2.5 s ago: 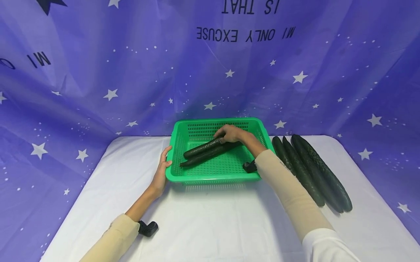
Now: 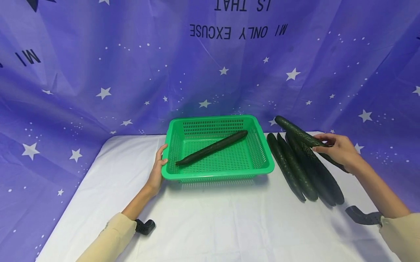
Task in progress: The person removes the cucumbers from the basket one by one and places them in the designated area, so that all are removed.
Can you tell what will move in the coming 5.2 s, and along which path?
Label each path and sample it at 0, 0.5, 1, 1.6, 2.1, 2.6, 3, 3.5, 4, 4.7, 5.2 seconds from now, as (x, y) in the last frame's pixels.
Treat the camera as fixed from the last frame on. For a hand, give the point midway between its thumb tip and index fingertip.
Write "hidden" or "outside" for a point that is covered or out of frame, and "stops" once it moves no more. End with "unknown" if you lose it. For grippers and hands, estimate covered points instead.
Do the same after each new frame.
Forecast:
dark green cucumber: (311, 141) (332, 158) (328, 161) stops
right hand: (312, 143) (330, 159) (330, 162) (328, 164) (327, 163) (320, 147) (286, 131) (240, 135) (222, 143) stops

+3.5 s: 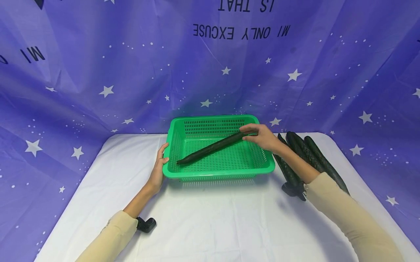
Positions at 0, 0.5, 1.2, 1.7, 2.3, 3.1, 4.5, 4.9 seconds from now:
long slender dark green cucumber: (214, 148) (214, 148) (214, 148) (214, 148) (214, 150) (216, 143) (304, 126) (327, 137)
right hand: (241, 135) (223, 143) (221, 144) (222, 145) (223, 146) (229, 136) (326, 137) (345, 148)

